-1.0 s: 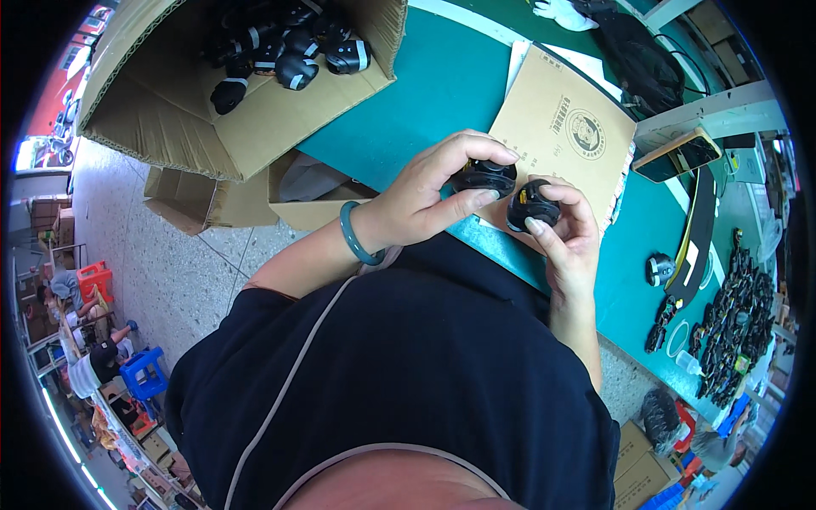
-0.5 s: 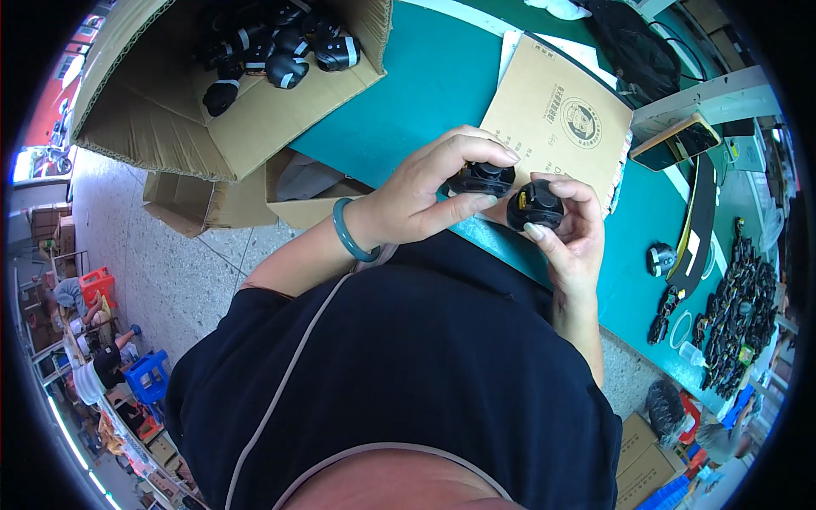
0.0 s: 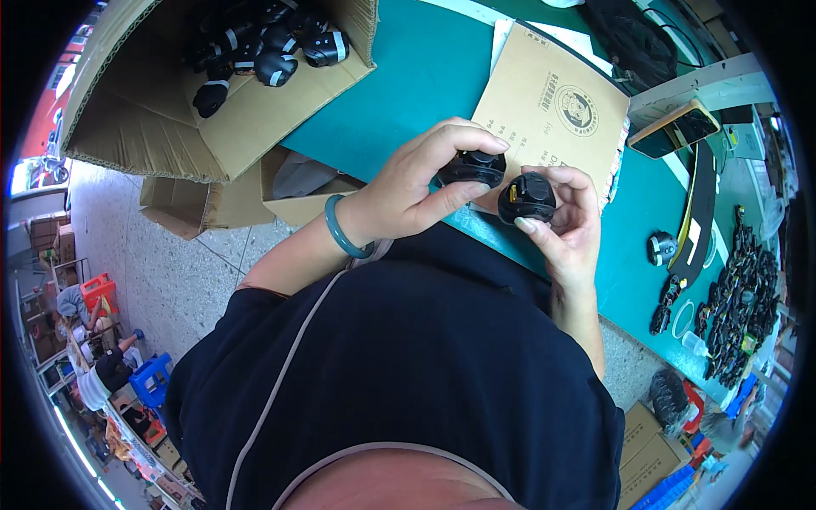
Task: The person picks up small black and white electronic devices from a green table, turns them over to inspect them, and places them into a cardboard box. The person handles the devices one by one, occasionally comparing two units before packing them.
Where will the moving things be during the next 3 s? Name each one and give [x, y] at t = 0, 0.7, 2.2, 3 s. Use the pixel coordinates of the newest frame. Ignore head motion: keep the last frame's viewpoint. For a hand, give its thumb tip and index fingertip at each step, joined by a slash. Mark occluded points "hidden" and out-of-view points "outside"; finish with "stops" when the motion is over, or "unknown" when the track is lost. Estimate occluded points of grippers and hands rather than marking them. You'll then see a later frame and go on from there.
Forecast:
small black electronic device: [472, 168] [486, 191] [494, 217] [460, 181]
small black electronic device: [527, 200] [529, 203] [526, 232] [484, 167]
left hand: [481, 191]/[497, 146] [487, 214]/[506, 131] [489, 228]/[533, 173] [451, 159]/[486, 136]
right hand: [517, 223]/[545, 169] [512, 232]/[542, 174] [507, 251]/[527, 210] [469, 182]/[495, 145]

